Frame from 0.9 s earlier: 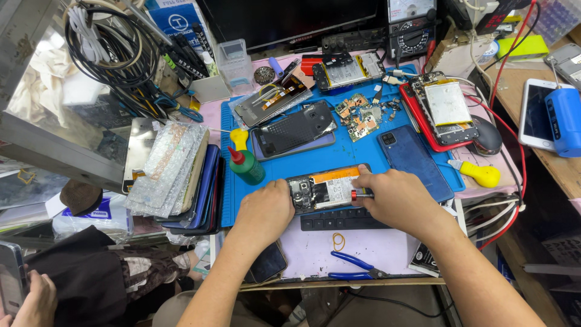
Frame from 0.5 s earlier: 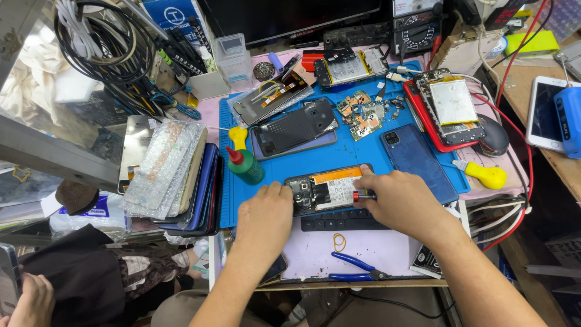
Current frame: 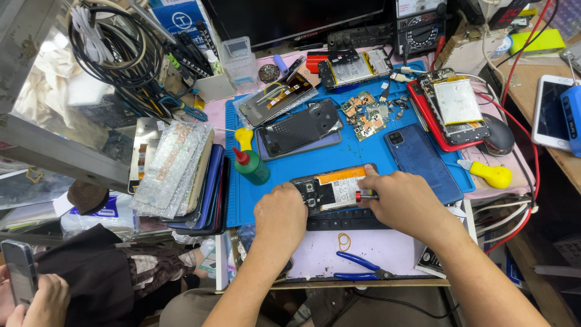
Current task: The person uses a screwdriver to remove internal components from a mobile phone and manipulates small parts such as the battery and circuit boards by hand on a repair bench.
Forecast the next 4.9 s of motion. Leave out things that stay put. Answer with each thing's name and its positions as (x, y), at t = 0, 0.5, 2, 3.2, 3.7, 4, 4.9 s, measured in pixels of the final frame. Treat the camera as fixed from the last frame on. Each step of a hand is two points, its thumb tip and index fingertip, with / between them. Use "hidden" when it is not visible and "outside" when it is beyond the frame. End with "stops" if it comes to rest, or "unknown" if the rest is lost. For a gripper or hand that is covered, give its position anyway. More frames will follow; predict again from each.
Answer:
left hand: (297, 205)/(289, 199) (306, 193)/(293, 187) (291, 193)/(291, 185) (290, 182)/(284, 175) (288, 184)/(284, 176) (289, 183)/(284, 178) (295, 180)/(285, 184)

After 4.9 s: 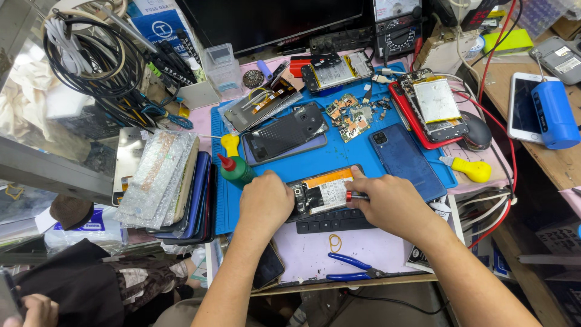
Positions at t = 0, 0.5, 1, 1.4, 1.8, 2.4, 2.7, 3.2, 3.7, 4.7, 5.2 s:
red-capped precision screwdriver: (359, 196) (359, 196) (359, 196) (359, 196) (360, 195) (360, 195) (361, 196) (363, 195) (363, 196) (361, 189) (279, 170)
left hand: (282, 184)/(273, 188) (279, 187)/(273, 185) (293, 169)/(283, 166) (331, 146)/(330, 139) (335, 138)/(335, 134) (321, 141)/(323, 137) (315, 148)/(320, 137) (320, 151)/(328, 133) (318, 150)/(326, 134) (332, 311)/(332, 316) (179, 287)/(179, 275)
right hand: (353, 203)/(348, 186) (352, 204)/(347, 186) (352, 204)/(348, 187) (351, 204)/(350, 187) (352, 205)/(348, 186) (352, 205)/(349, 187) (353, 205)/(348, 186) (354, 204)/(349, 186) (353, 204)/(349, 187) (350, 199)/(346, 182) (285, 174)/(274, 168)

